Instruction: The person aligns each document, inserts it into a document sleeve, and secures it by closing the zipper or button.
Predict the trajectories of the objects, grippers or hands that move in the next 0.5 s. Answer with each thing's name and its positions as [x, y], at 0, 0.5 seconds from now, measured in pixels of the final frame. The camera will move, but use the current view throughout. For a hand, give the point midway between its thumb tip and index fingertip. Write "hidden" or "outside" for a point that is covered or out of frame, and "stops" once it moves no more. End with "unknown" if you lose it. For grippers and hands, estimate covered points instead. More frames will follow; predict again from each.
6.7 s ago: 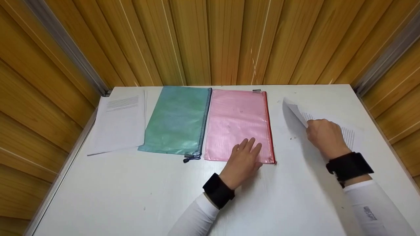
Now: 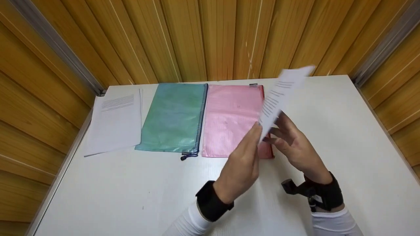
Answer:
stapled white printed document: [276, 105] [268, 111]
right hand: [276, 123] [285, 121]

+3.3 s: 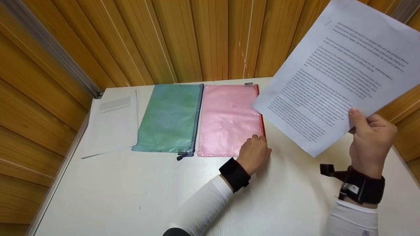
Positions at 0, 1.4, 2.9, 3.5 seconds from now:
stapled white printed document: [333, 80] [333, 80] [336, 81] [331, 89]
pink document sleeve with red zipper: [230, 119] [231, 125] [232, 141] [226, 135]
left hand: [269, 148] [263, 149] [259, 154] [249, 146]

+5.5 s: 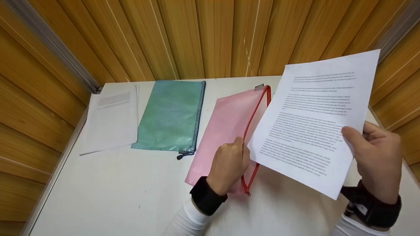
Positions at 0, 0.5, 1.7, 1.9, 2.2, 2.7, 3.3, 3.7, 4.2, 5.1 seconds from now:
stapled white printed document: [312, 123] [329, 140] [305, 139] [306, 136] [306, 135] [298, 137] [290, 137] [279, 140] [270, 141] [263, 143]
right hand: [349, 123] [369, 129] [339, 128] [341, 127] [342, 128] [335, 130] [326, 129] [311, 131] [299, 133] [297, 141]

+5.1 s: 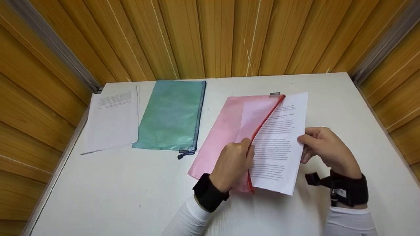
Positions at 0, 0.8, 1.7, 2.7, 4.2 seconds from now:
stapled white printed document: [264, 141] [253, 139] [242, 138] [238, 139] [242, 140]
right hand: [298, 139] [283, 143] [273, 141] [270, 142] [256, 181]

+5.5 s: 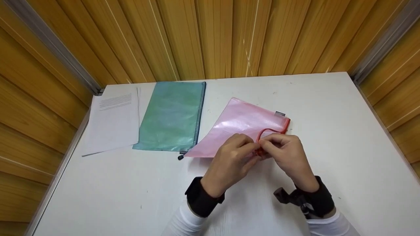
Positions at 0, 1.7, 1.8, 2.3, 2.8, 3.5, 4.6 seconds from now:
left hand: [265, 154] [261, 150] [261, 150] [260, 149] [260, 148] [260, 147] [255, 144]
right hand: [261, 145] [263, 153] [266, 153] [267, 153] [270, 149] [269, 149] [272, 146]

